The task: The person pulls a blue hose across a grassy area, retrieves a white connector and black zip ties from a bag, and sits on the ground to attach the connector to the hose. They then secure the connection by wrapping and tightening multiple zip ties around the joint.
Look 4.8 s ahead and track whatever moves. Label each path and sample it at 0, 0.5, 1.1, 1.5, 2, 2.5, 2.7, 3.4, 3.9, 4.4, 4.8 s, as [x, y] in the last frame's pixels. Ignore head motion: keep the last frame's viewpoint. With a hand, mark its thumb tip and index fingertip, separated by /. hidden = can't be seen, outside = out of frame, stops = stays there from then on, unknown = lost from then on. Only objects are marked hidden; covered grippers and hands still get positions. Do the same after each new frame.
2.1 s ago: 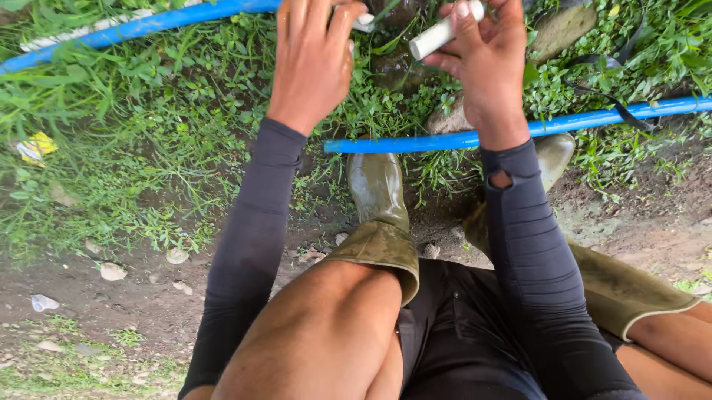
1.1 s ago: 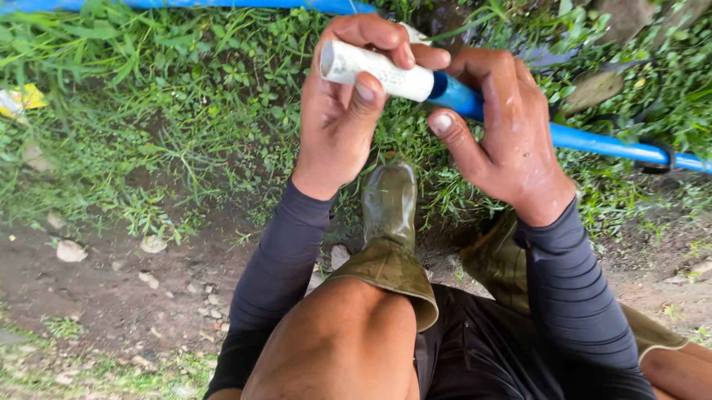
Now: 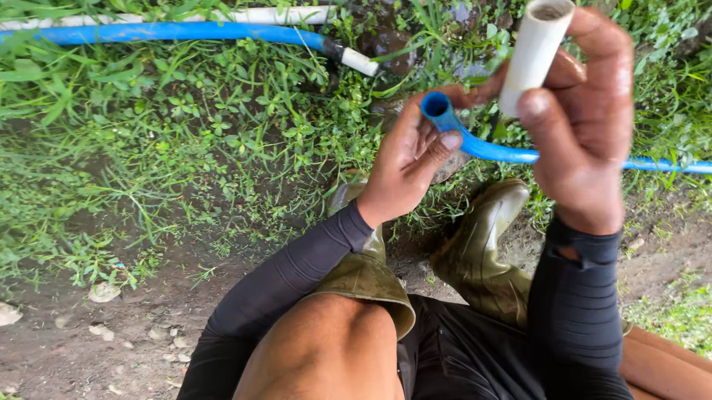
blue hose: [517, 156] [552, 168] [517, 165] [528, 152] [533, 159] [533, 137] [530, 149] [534, 140] [526, 155] [524, 163] [520, 166]
short white pipe connector: [534, 58] [595, 206] [635, 294] [600, 293] [636, 284] [586, 292] [614, 282] [603, 298] [611, 321] [654, 329] [626, 310]
left hand: [459, 141]/[456, 94] [538, 233]/[534, 181] [584, 263]/[584, 249] [598, 241]/[587, 243] [618, 247]/[620, 237] [629, 224]/[610, 234] [618, 227]/[603, 235] [654, 226]/[633, 234] [634, 294]/[653, 262] [648, 327]/[667, 284] [651, 304]/[645, 269]
right hand: [528, 111]/[526, 69] [569, 224]/[583, 173] [605, 299]/[634, 275] [584, 290]/[589, 284] [611, 287]/[646, 268] [586, 285]/[567, 295] [603, 274]/[584, 266] [590, 293]/[583, 294] [616, 295]/[581, 297] [657, 319]/[631, 307] [595, 304]/[623, 274]

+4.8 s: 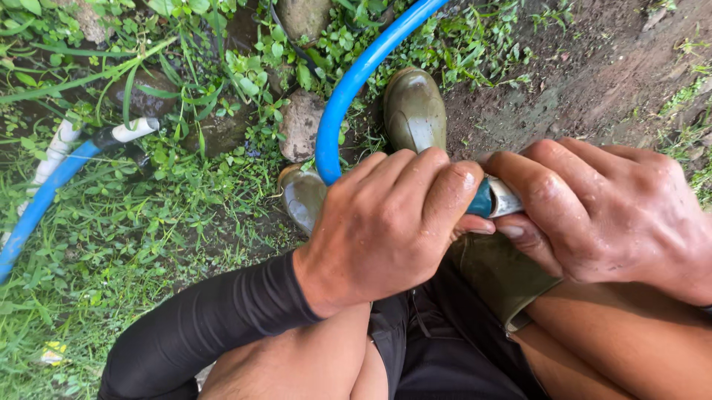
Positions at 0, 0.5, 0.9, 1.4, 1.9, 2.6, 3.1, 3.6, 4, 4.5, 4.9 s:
blue hose: [342, 98] [342, 105] [321, 76] [342, 86] [419, 99] [359, 111] [349, 111] [340, 96] [339, 95] [273, 95] [318, 107]
short white pipe connector: [532, 198] [526, 199] [506, 209] [497, 167] [469, 148] [482, 139] [500, 143] [476, 139] [463, 152] [490, 167] [480, 167]
left hand: [502, 212]/[471, 173] [468, 164]/[457, 168] [444, 98]/[434, 159] [430, 130]/[424, 141] [427, 163]/[406, 155] [451, 194]/[426, 139] [473, 152]/[427, 136] [427, 164]/[405, 142] [437, 172]/[404, 155] [406, 113]/[400, 149] [425, 194]/[422, 151]
right hand: [498, 207]/[503, 156] [507, 207]/[528, 181] [466, 232]/[475, 192] [469, 141]/[495, 140] [463, 96]/[488, 126] [456, 143]/[477, 115] [443, 150]/[486, 123] [467, 118]/[494, 130] [484, 114]/[494, 142] [462, 166]/[474, 145] [472, 199]/[489, 146]

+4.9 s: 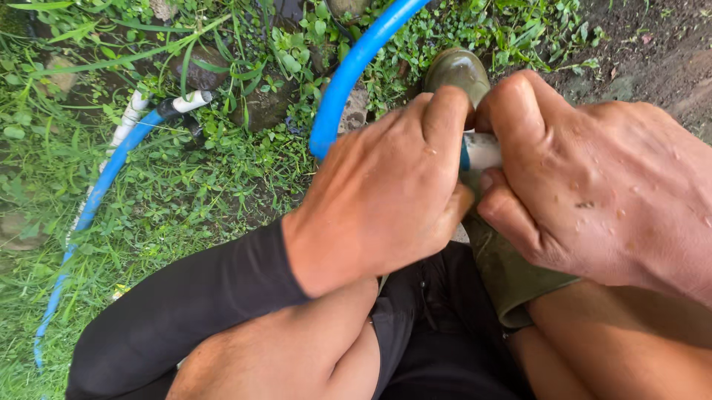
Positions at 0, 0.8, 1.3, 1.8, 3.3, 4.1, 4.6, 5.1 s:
blue hose: [343, 81] [316, 80] [285, 122] [375, 116] [345, 32] [428, 91] [632, 167] [639, 121]
short white pipe connector: [512, 153] [519, 178] [495, 209] [604, 254] [455, 133] outside outside outside
left hand: [445, 175]/[443, 130] [450, 178]/[429, 180] [412, 152]/[405, 184] [546, 305]/[525, 222] [455, 136]/[338, 111] [656, 237]/[602, 211] outside unknown
right hand: [501, 187]/[524, 132] [521, 148]/[511, 130] [448, 229]/[442, 188] [570, 299]/[563, 199] [505, 234]/[568, 26] outside outside outside

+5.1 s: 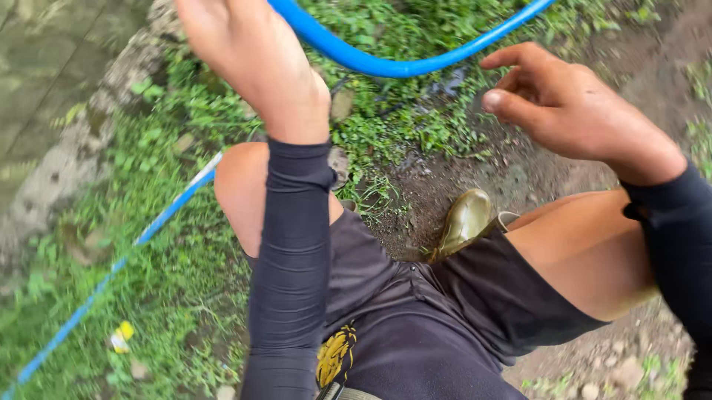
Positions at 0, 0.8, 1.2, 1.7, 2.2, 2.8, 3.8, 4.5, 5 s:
blue hose: [430, 103] [417, 68] [410, 116] [415, 129] [400, 141] [432, 139] [422, 148] [436, 123] [413, 134]
short white pipe connector: [639, 216] [633, 154] [550, 208] [538, 195] [527, 217] [540, 243] [527, 275] [523, 238] [536, 233]
right hand: [498, 98]/[496, 69] [609, 160]/[624, 141] [545, 192]/[557, 206] [551, 162]/[552, 183] [520, 204]/[527, 210] [538, 252]/[544, 231] [521, 271]/[533, 272] [542, 241]/[533, 222] [542, 235]/[551, 237]

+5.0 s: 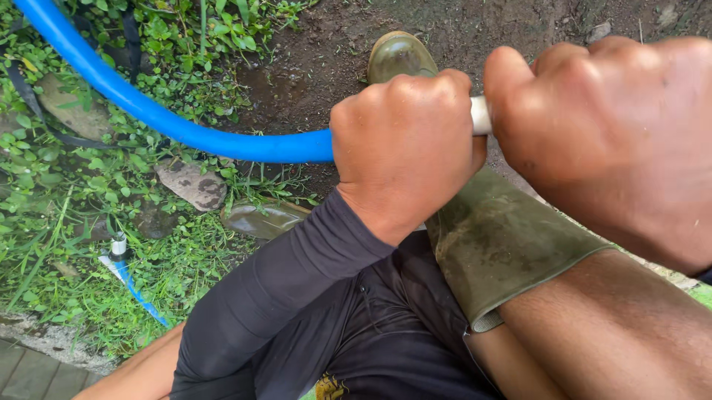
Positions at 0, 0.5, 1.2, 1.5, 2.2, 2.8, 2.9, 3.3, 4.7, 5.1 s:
blue hose: [184, 131] [156, 140] [186, 123] [180, 130] [189, 122] [185, 139] [195, 121] [192, 143] [197, 147] [186, 153]
short white pipe connector: [517, 114] [497, 131] [493, 141] [499, 163] [502, 106] [527, 152] [509, 158] [508, 185] [495, 198] [504, 245]
left hand: [458, 117]/[448, 121] [458, 177]/[434, 139] [479, 189]/[452, 141] [450, 175]/[430, 168] [452, 158]/[436, 123] [497, 179]/[474, 150] [486, 190]/[472, 167] [476, 213]/[441, 178] [433, 234]/[425, 168] [418, 236]/[421, 206]
right hand: [531, 108]/[549, 113] [497, 152]/[506, 107] [486, 153]/[515, 111] [512, 130]/[539, 148] [489, 134]/[503, 93] [519, 157]/[506, 117] [522, 153]/[495, 117] [512, 186]/[515, 135] [486, 214]/[495, 156] [487, 275]/[502, 220]

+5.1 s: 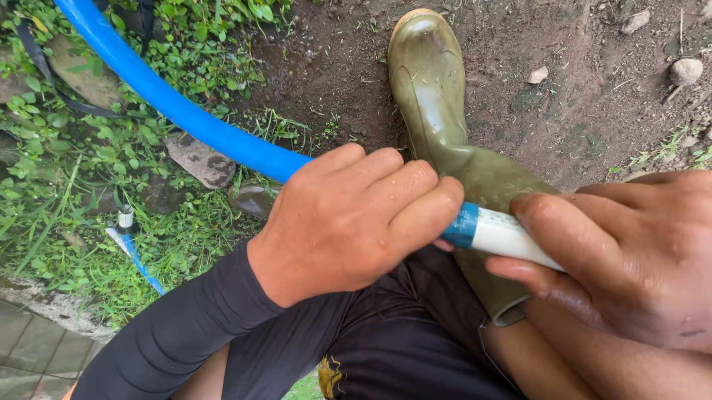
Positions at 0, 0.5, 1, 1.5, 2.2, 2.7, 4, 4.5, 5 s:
blue hose: [200, 124] [218, 108] [203, 100] [206, 97] [110, 120] [136, 151] [157, 139] [186, 111] [188, 120]
short white pipe connector: [523, 241] [522, 220] [531, 248] [521, 236] [603, 93] [582, 180] [568, 248] [550, 210] [547, 268]
left hand: [436, 226]/[442, 195] [431, 227]/[443, 167] [425, 203]/[443, 176] [426, 196]/[444, 169] [440, 140]/[420, 101] [443, 205]/[442, 189] [446, 243]/[457, 217] [439, 232]/[442, 201] [444, 265]/[437, 231]
right hand: [503, 271]/[524, 215] [514, 225]/[546, 187] [529, 258]/[551, 212] [515, 241]/[543, 196] [580, 119]/[570, 80] [581, 185]/[568, 158] [524, 247]/[542, 211] [494, 252]/[488, 184] [509, 293]/[523, 248]

